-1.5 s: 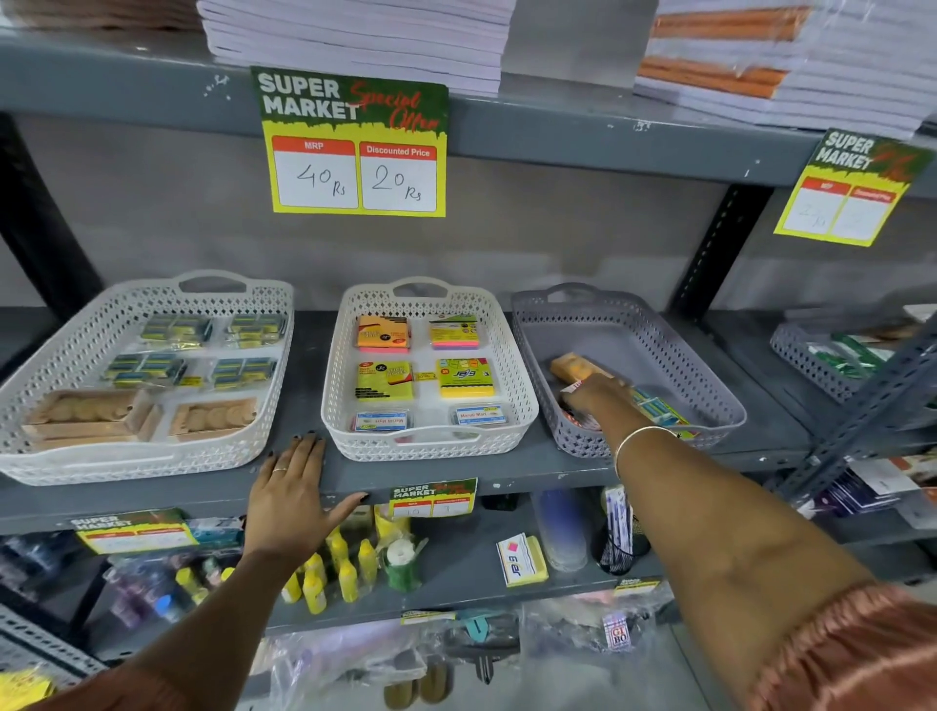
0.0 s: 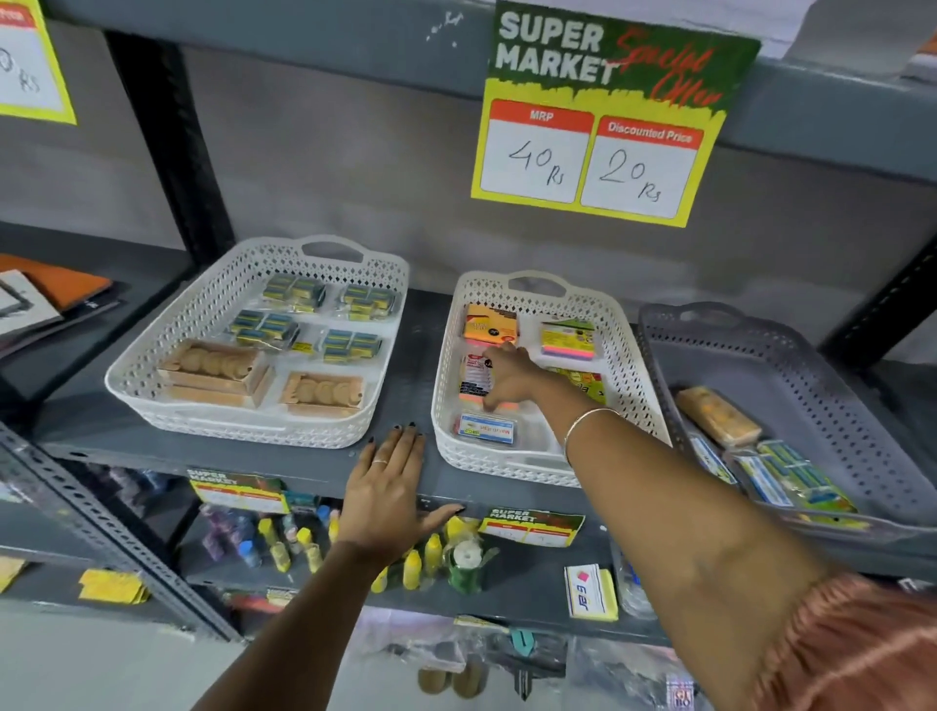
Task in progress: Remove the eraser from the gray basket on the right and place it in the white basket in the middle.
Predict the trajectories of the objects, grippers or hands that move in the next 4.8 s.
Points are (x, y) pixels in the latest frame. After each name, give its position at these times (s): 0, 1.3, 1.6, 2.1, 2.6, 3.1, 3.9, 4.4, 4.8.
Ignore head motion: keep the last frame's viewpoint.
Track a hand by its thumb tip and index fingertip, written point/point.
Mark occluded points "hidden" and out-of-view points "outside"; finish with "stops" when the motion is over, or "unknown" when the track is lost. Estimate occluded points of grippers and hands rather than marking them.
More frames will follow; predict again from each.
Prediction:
clear pack with blue and white label: (710, 460) (720, 427) (600, 400) (582, 427) (601, 433) stops
clear pack with blue and white label: (761, 479) (761, 479) (761, 479) (761, 479) hidden hidden (480, 416) (492, 418) (492, 418)
tan box of biscuit-shaped erasers: (717, 416) (717, 416) (717, 416) (717, 416) (717, 416) (717, 416) (717, 416) (717, 416) (696, 394)
right hand: (485, 406)/(486, 352) (695, 395)/(719, 391) (602, 421)/(586, 390) (580, 447)/(567, 404) (734, 460)/(767, 439) (714, 397)/(754, 390) (486, 432)/(475, 389) (633, 348)/(637, 337) (696, 396)/(723, 396)

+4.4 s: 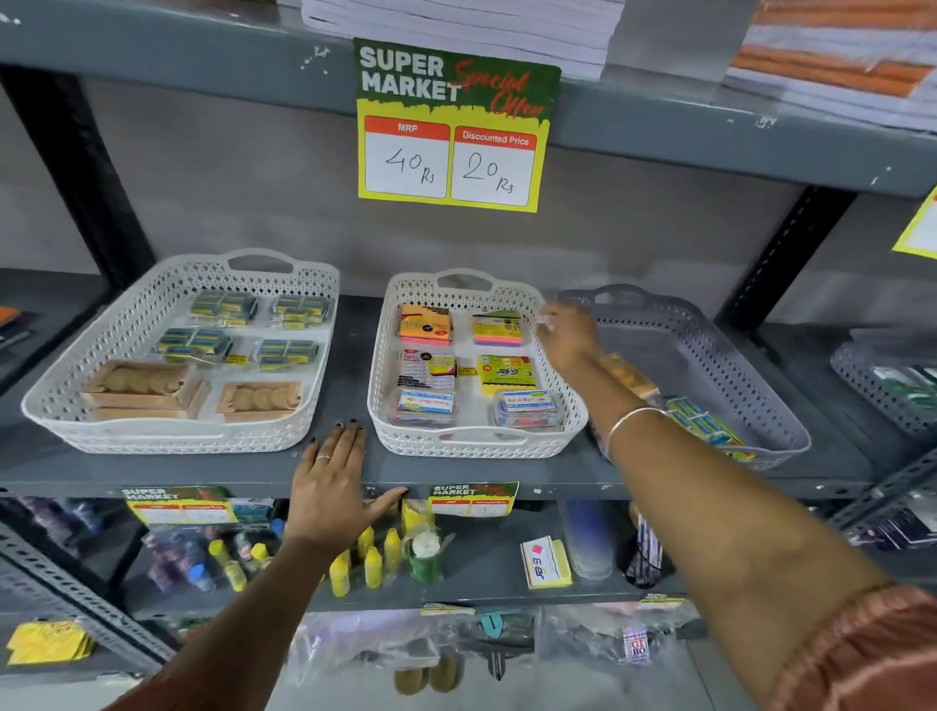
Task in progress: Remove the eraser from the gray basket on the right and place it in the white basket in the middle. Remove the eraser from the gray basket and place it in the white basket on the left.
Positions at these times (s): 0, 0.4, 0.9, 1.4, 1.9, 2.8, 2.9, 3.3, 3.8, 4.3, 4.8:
tan box of biscuit-shaped erasers: (631, 377) (609, 363) (611, 335) (327, 276) (225, 392) (259, 389) stops
clear pack of green and blue erasers: (700, 424) (700, 424) (700, 424) (700, 424) (700, 424) (700, 424) (700, 424) (660, 383) (611, 332) (367, 268) (268, 341)
left hand: (401, 472)/(350, 450) (400, 474)/(350, 446) (404, 478)/(354, 444) (251, 447)/(190, 396) (237, 459)/(171, 399) (394, 469)/(352, 414) (397, 478)/(350, 432) (401, 474)/(351, 442) (398, 475)/(349, 447) (335, 453)/(288, 395) (260, 444)/(208, 392)
right hand: (549, 329)/(553, 319) (612, 368)/(636, 366) (607, 355)/(638, 345) (339, 315)/(361, 289) (247, 406)/(267, 364) (607, 363)/(622, 348) (642, 387)/(662, 372) (657, 424)/(692, 407) (592, 347)/(629, 325) (367, 290)/(393, 259) (266, 361)/(283, 323)

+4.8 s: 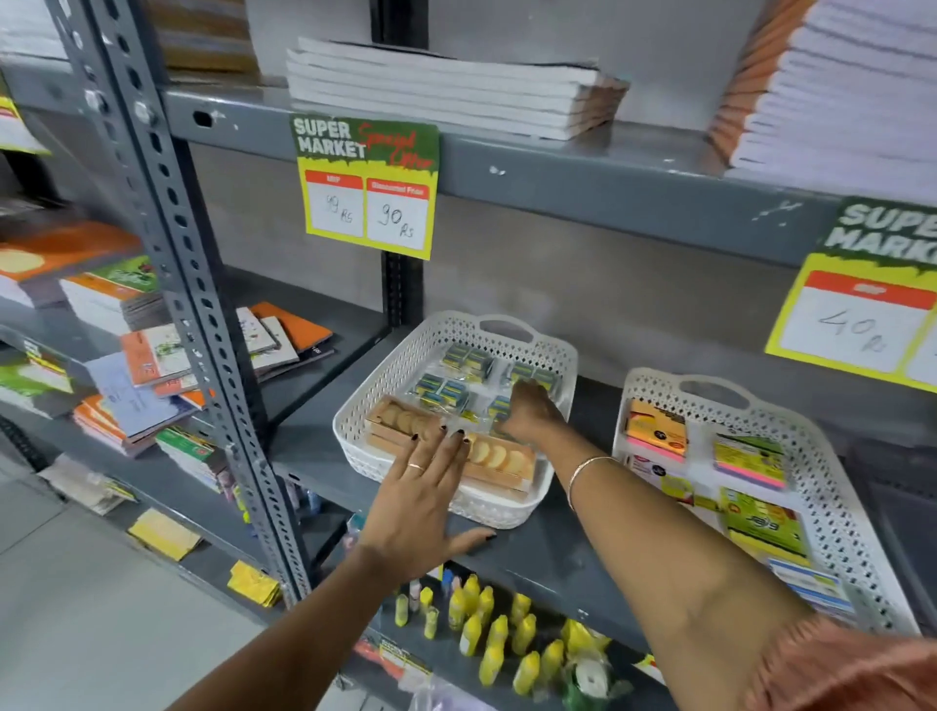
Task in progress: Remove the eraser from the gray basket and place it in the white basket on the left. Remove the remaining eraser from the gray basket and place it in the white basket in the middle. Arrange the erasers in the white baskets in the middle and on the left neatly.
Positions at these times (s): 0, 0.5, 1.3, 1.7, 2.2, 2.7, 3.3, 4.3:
clear pack with blue and white label: (808, 586) (808, 586) (808, 586) (808, 586) (808, 586) (808, 586) (808, 586) (782, 583)
yellow sticky-note pack with green label: hidden hidden hidden outside outside (776, 485) (755, 519) (758, 517)
left hand: (490, 521)/(454, 450) (490, 511)/(450, 443) (613, 610)/(553, 535) (619, 612)/(559, 534) (619, 611)/(558, 532) (619, 611)/(558, 538) (616, 613)/(558, 537) (658, 558)/(656, 519)
right hand: (496, 427)/(516, 393) (526, 398)/(538, 364) outside outside outside (757, 519)/(766, 464) (741, 537)/(735, 472) (779, 604)/(762, 552)

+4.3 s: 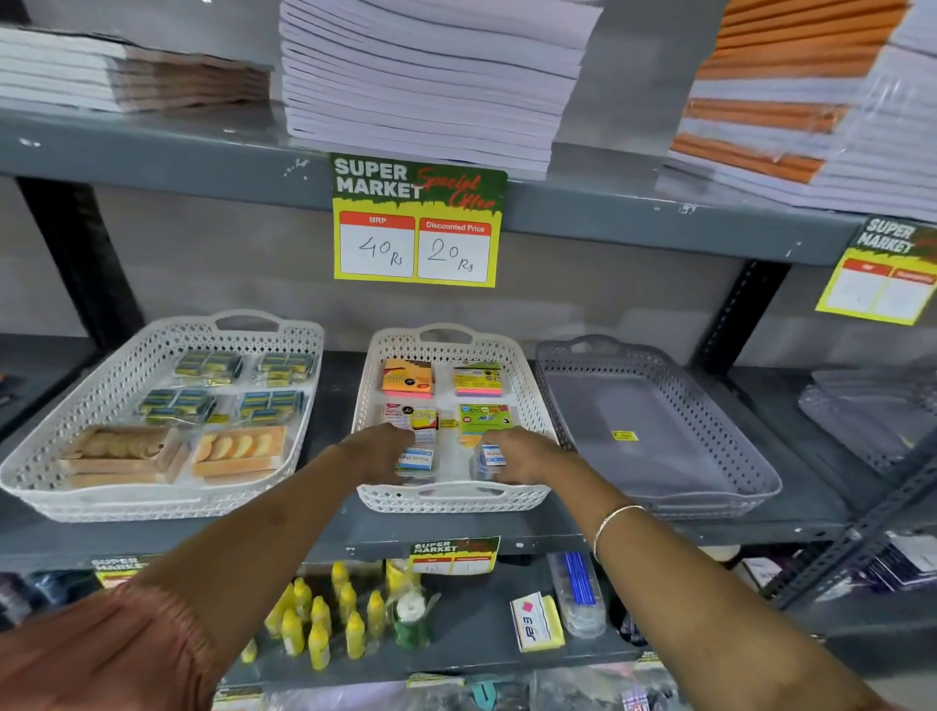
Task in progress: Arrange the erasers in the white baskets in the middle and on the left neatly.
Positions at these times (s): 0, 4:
left hand: (412, 477)/(410, 449) (177, 423)/(185, 378)
right hand: (495, 473)/(484, 442) (261, 425)/(268, 394)

